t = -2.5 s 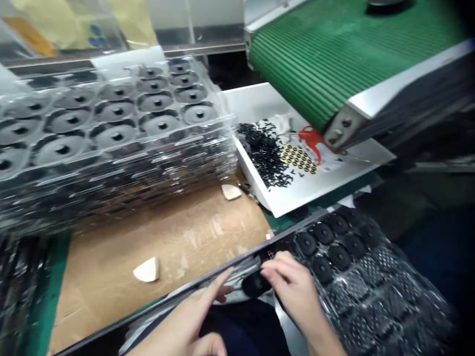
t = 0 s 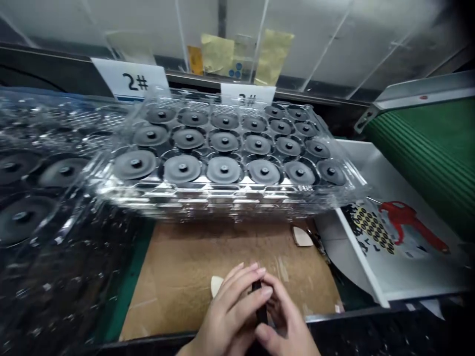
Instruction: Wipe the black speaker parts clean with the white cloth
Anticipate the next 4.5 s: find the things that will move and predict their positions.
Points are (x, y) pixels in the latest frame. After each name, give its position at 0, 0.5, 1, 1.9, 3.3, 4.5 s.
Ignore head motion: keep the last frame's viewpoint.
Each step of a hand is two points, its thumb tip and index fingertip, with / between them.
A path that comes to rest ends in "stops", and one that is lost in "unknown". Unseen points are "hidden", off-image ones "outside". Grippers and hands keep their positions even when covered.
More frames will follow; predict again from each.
black round speaker part: (260, 302) (173, 327) (157, 322) (195, 342) outside (188, 353)
white wedge-shaped wiping pad: (217, 286) (217, 286) (212, 301) outside (244, 281) outside
left hand: (259, 320)/(263, 289) outside/(172, 296) (136, 336)/(162, 293) outside/(205, 308) outside/(232, 319) outside/(201, 302)
right hand: (260, 333)/(257, 274) (220, 299)/(218, 281) (202, 320)/(198, 305) outside (247, 294)/(244, 273) outside

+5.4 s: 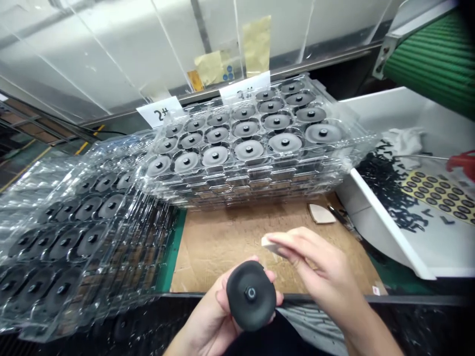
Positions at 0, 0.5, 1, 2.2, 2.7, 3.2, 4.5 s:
black round speaker part: (251, 295) (293, 286) (279, 299) (192, 272) (213, 295) (247, 290) (209, 271)
white wedge-shaped wiping pad: (272, 246) (322, 256) hidden (192, 288) (228, 276) (281, 264) (195, 287)
left hand: (250, 285)/(261, 265) (284, 278)/(294, 256) (279, 286)/(285, 265) (188, 278)/(196, 248) (204, 298)/(227, 268) (226, 288)/(251, 261) (198, 291)/(208, 255)
right hand: (286, 251)/(268, 241) (333, 265)/(320, 246) (288, 293)/(263, 296) (180, 292)/(166, 284) (242, 284)/(217, 277) (288, 269)/(278, 258) (204, 311)/(185, 287)

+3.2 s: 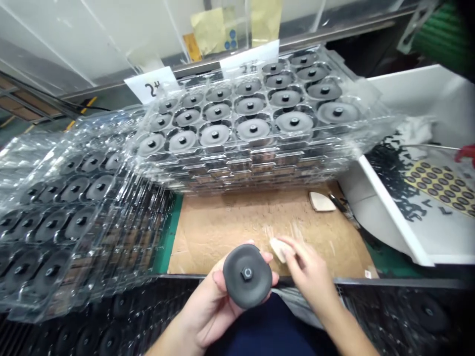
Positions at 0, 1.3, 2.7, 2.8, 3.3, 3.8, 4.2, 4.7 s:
black round speaker part: (247, 275) (161, 264) (171, 262) (179, 261) (172, 258) (152, 278) (137, 317) hidden
white wedge-shaped wiping pad: (279, 249) (201, 270) hidden hidden (270, 250) (265, 239) stops
left hand: (226, 273)/(252, 246) (195, 276)/(206, 239) (196, 269)/(224, 245) (202, 266)/(229, 244) (194, 265)/(214, 231) (193, 278)/(206, 225) (234, 313)/(185, 245) outside/(199, 254)
right hand: (287, 254)/(277, 243) (203, 296)/(182, 272) (249, 254)/(242, 249) (253, 254)/(246, 249) (261, 248)/(250, 240) (263, 251)/(257, 240) (262, 285)/(255, 270) outside/(209, 352)

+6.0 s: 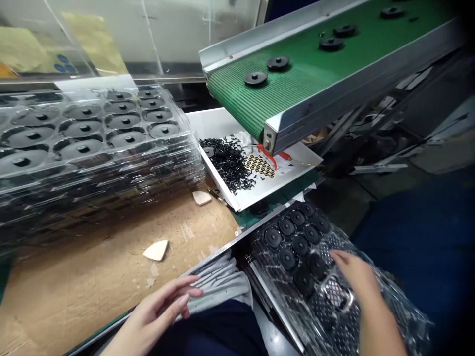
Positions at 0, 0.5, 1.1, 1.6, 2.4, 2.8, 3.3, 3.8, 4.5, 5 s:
black round speaker part: (256, 78) (256, 78) (248, 75) (84, 257) (33, 338) (42, 323) (69, 291) (61, 295) (43, 316) (62, 299)
white wedge-shaped wiping pad: (157, 250) (157, 250) (157, 250) (157, 250) (155, 254) (170, 241) (132, 255) (51, 317) (29, 322) (157, 240)
left hand: (187, 294)/(199, 280) (128, 274)/(138, 262) (90, 273)/(98, 264) (27, 308)/(69, 269) outside/(12, 315) outside/(25, 307) (16, 311)/(58, 275) (18, 302)/(66, 262) (7, 290)/(49, 270) outside/(63, 263)
right hand: (331, 251)/(333, 252) (239, 211)/(241, 197) (234, 60)/(239, 54) (24, 305)/(30, 220) (110, 286)/(112, 253) (143, 251)/(146, 243) (81, 272)/(79, 263) outside outside (129, 235)/(126, 235)

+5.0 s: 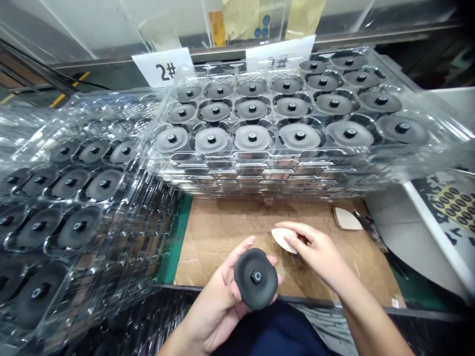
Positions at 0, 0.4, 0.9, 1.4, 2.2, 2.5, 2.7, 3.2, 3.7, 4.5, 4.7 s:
black round speaker part: (255, 278) (246, 264) (251, 297) (244, 320) (251, 324) (261, 328) (256, 330) (242, 297) (232, 272) (241, 291) (249, 295)
white wedge-shaped wiping pad: (284, 238) (284, 235) (247, 270) (234, 315) (285, 276) (296, 267) (260, 286) (265, 262) (269, 246) (230, 252) (261, 314)
left hand: (246, 286)/(255, 242) (227, 262)/(242, 235) (246, 310)/(253, 249) outside/(256, 275) (225, 328)/(258, 281) (253, 326)/(272, 295) (265, 327)/(270, 301) unknown
right hand: (285, 233)/(276, 227) (284, 239)/(280, 228) (253, 290)/(235, 279) (253, 352)/(230, 342) (283, 278)/(274, 268) (300, 299)/(285, 279) (265, 314)/(240, 308) (263, 323)/(231, 315) (271, 253)/(259, 245) (251, 288)/(230, 270) (279, 327)/(255, 319)

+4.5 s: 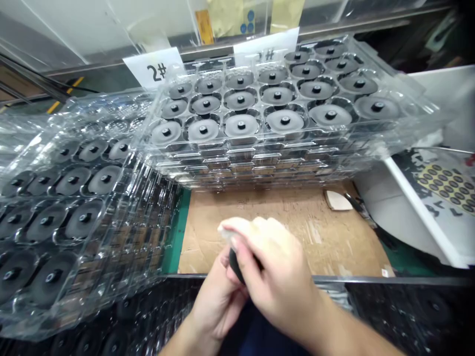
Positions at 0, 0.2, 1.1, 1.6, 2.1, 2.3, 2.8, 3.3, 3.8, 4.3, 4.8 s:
black round speaker part: (239, 263) (245, 263) (250, 275) (248, 275) (237, 267) (242, 270) (236, 268) (246, 271) (280, 247) (291, 231) (292, 232)
white wedge-shaped wiping pad: (229, 234) (258, 286) (291, 239) (233, 243) (270, 251) (254, 258) (233, 292) (271, 216) (320, 223) (302, 212) (320, 222)
left hand: (243, 261)/(246, 231) (238, 275)/(246, 233) (240, 280)/(257, 241) (239, 285)/(252, 243) (222, 276)/(238, 239) (232, 275)/(242, 237) (237, 280)/(241, 238) (240, 277)/(248, 233) (270, 252)/(274, 223) (287, 233)/(280, 213) (284, 232)/(281, 215)
right hand: (245, 253)/(226, 240) (271, 285)/(250, 278) (291, 248)/(280, 234) (264, 259)/(241, 246) (274, 249)/(266, 242) (271, 266)/(256, 241) (253, 289)/(228, 276) (285, 227)/(266, 216) (320, 235)/(310, 217) (314, 216)/(297, 210) (318, 225)/(305, 211)

